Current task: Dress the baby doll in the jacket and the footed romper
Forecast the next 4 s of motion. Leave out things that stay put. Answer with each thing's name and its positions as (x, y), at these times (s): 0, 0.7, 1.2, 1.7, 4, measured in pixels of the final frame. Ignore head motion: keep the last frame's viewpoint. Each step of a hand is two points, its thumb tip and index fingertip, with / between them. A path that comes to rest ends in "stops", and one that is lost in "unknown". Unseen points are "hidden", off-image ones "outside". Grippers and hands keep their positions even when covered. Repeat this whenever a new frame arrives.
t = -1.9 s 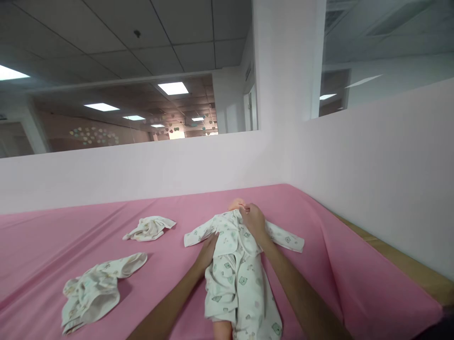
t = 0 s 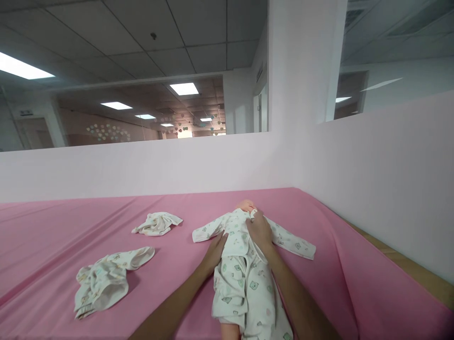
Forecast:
green-print baby jacket: (239, 233) (239, 234) (248, 234) (247, 235) (230, 223)
left hand: (228, 232)/(230, 227) (227, 232)/(228, 226) (250, 223)/(253, 221) (243, 219)/(245, 224) (220, 219)/(218, 219)
right hand: (249, 219)/(252, 218) (254, 222)/(252, 226) (257, 224)/(257, 227) (253, 217)/(251, 220) (237, 215)/(236, 212)

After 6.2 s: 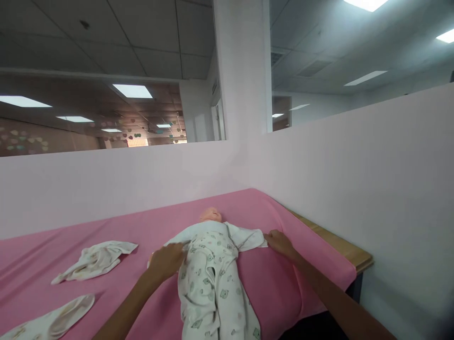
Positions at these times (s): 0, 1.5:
left hand: (180, 252)/(180, 258) (246, 235)/(243, 231)
right hand: (267, 234)/(270, 242) (258, 227)/(259, 228)

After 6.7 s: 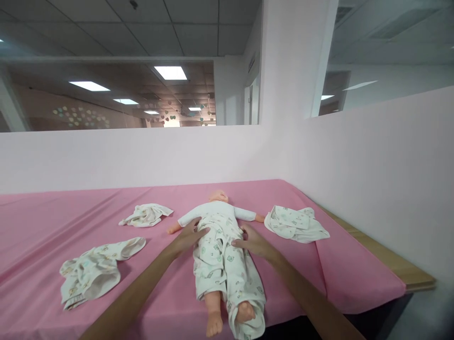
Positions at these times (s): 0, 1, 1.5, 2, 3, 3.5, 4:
green-print baby pants: (224, 263) (225, 275) (225, 282) (220, 286) (218, 316) (217, 310) (217, 331)
left hand: (206, 225)/(203, 217) (207, 270)/(204, 261) unknown
right hand: (233, 241)/(238, 235) (241, 266)/(246, 264) (248, 335)/(236, 263) (236, 313)/(238, 296) (245, 323)/(238, 298) (240, 292)/(236, 294) outside/(261, 320)

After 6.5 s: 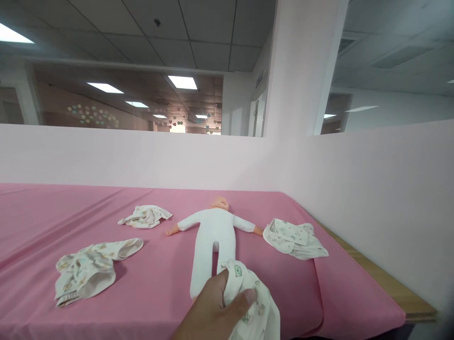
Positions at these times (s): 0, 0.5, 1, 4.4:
green-print baby pants: (252, 302) (270, 234) (275, 214) (275, 214)
left hand: (256, 284)/(249, 293) (207, 271)/(212, 276) (203, 282)/(211, 292) (121, 261)/(117, 252)

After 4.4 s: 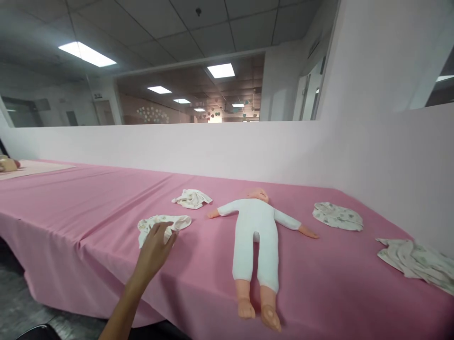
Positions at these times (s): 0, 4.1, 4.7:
yellow bear-print baby jacket: (192, 198) (258, 294) (279, 278)
left hand: (176, 232)/(173, 224) (226, 266)/(240, 249) (258, 282)/(239, 237)

